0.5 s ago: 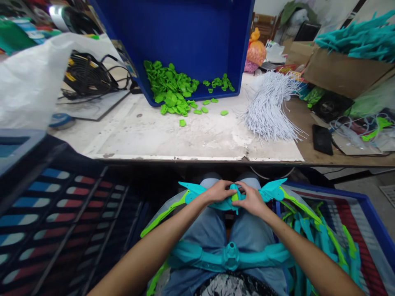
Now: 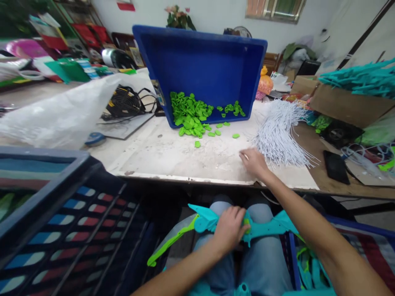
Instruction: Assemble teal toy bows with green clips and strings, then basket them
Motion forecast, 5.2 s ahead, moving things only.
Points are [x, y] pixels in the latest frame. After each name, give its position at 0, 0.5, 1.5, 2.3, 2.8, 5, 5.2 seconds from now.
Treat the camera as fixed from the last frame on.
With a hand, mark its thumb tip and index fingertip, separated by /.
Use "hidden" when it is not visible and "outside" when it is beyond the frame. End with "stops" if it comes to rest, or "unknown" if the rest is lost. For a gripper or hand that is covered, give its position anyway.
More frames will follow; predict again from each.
teal toy bow with green tips: [243, 291] [243, 291] [243, 291] [243, 291] hidden hidden [239, 283]
small green clip: [246, 156] [237, 150] [250, 225] [248, 219] [249, 223] stops
small green clip: [197, 144] [197, 144] [197, 144] [197, 144] [207, 153] hidden [241, 289]
small green clip: [218, 132] [218, 132] [218, 132] [218, 132] [218, 132] [219, 134] [236, 153]
left hand: [248, 229]/[246, 211] [245, 230]/[241, 221] [254, 224]/[247, 220] [242, 237]/[255, 225] unknown
right hand: [242, 158]/[238, 157] [236, 151]/[237, 151] [252, 231]/[248, 224] [220, 161]/[216, 159] [205, 157]/[203, 155] [220, 136]/[219, 136] [237, 154]/[235, 152]

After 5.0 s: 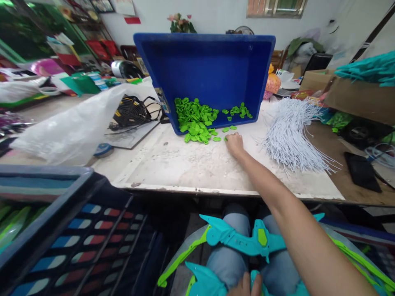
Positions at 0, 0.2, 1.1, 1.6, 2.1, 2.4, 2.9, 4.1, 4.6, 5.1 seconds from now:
teal toy bow with green tips: [261, 240] [261, 240] [261, 240] [261, 240] [261, 240] [261, 240] [261, 240] [261, 240] [261, 240] [258, 232]
small green clip: [226, 139] [245, 159] [266, 178] [271, 250] outside outside hidden outside stops
right hand: [228, 141]/[226, 141] [246, 160]/[244, 158] [267, 182]/[267, 179] [279, 258]/[271, 249] outside outside outside/[270, 294] outside [280, 217]/[273, 213] [304, 168]/[307, 167]

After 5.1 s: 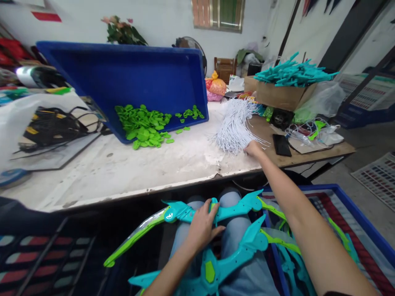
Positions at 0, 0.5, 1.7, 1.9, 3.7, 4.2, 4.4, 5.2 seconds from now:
teal toy bow with green tips: [210, 272] [210, 272] [199, 271] [200, 272] [208, 283] stops
white bow string: hidden hidden [290, 208] [291, 209] outside stops
white bow string: hidden hidden [280, 202] [280, 203] [283, 205] [287, 221] [286, 220] [271, 219]
left hand: [218, 223]/[218, 204] [216, 222]/[214, 204] [306, 266]/[309, 269] [309, 267]/[311, 270] [213, 270]/[211, 253] [265, 249]/[265, 249] [276, 232]/[280, 233] [249, 215]/[249, 217]
right hand: [244, 151]/[247, 150] [262, 162]/[261, 163] [320, 266]/[314, 264] [320, 266]/[314, 263] [325, 253]/[323, 255] [302, 226]/[301, 227] [299, 225]/[297, 226] [294, 227]/[301, 214]

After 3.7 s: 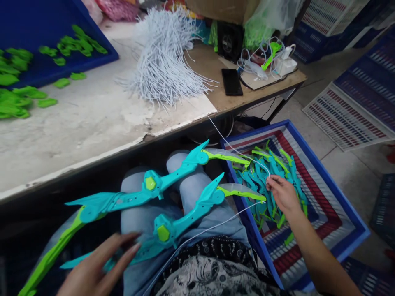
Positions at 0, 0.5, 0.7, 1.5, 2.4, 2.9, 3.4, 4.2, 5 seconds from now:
teal toy bow with green tips: [151, 186] [151, 186] [151, 186] [151, 186] [152, 186] [160, 178] [160, 180] [68, 229] [80, 224]
white bow string: [235, 150] [238, 164] [238, 163] [221, 169] [179, 204] [112, 215] [108, 206] [98, 218] [39, 229]
left hand: [154, 233]/[157, 217] [214, 194]/[217, 192] [228, 176]/[232, 175] [192, 170]/[192, 172] [37, 269]/[73, 253] outside outside outside outside
right hand: [266, 178]/[266, 179] [250, 163]/[249, 165] [248, 164]/[247, 165] [245, 166]/[251, 154] [132, 210]/[109, 203] [130, 194]/[127, 190] [128, 195]/[127, 191] outside outside

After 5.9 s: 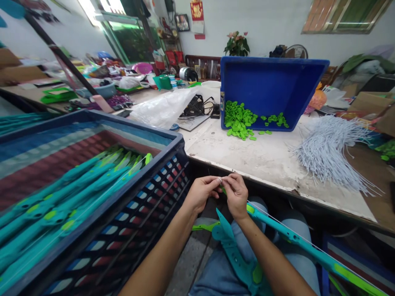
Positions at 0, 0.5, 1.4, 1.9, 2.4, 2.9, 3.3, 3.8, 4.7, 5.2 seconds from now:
teal toy bow with green tips: [290, 236] [291, 235] [292, 237] [289, 240] [288, 245] stops
teal toy bow with green tips: [257, 275] [257, 275] [257, 275] [257, 275] [259, 282] outside outside outside outside outside
white bow string: hidden hidden hidden outside [214, 295] outside outside outside outside [221, 289]
white bow string: [290, 229] [298, 231] [297, 233] [289, 246] [255, 236] [230, 229] hidden hidden hidden hidden
left hand: [225, 180]/[224, 181] [224, 177]/[223, 180] [229, 185]/[231, 191] [189, 252]/[190, 256] [194, 278]/[193, 284] [160, 254]/[164, 252] [175, 229]/[181, 227] [175, 228]/[181, 227] [183, 223]/[183, 219] [186, 218]/[188, 216]
right hand: [225, 179]/[220, 179] [227, 180]/[221, 178] [232, 185]/[228, 187] [221, 205]/[218, 209] [197, 249]/[188, 246] [199, 245]/[193, 226] [202, 249]/[197, 229] [202, 247]/[197, 227] [195, 233]/[191, 219] [192, 200]/[196, 205]

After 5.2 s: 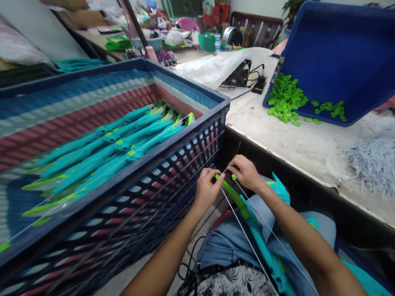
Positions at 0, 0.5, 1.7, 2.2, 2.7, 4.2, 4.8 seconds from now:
teal toy bow with green tips: [310, 228] [310, 228] [310, 228] [310, 228] [310, 228] [298, 228] [233, 102]
teal toy bow with green tips: [278, 275] [272, 256] [286, 261] [283, 270] [281, 277] [277, 228] [215, 110]
white bow string: [247, 237] [271, 255] [271, 243] [257, 240] [252, 248] [314, 221] [195, 13]
white bow string: hidden hidden hidden hidden hidden [330, 223] [212, 14]
left hand: [222, 176]/[223, 175] [231, 160]/[230, 162] [233, 167]/[234, 167] [235, 172]/[235, 175] [227, 178]/[231, 179] [275, 209]/[288, 200] [185, 116]/[200, 86]
right hand: [231, 163]/[232, 168] [225, 181]/[222, 185] [235, 165]/[230, 166] [239, 171]/[236, 176] [234, 178]/[231, 181] [308, 212]/[298, 211] unknown

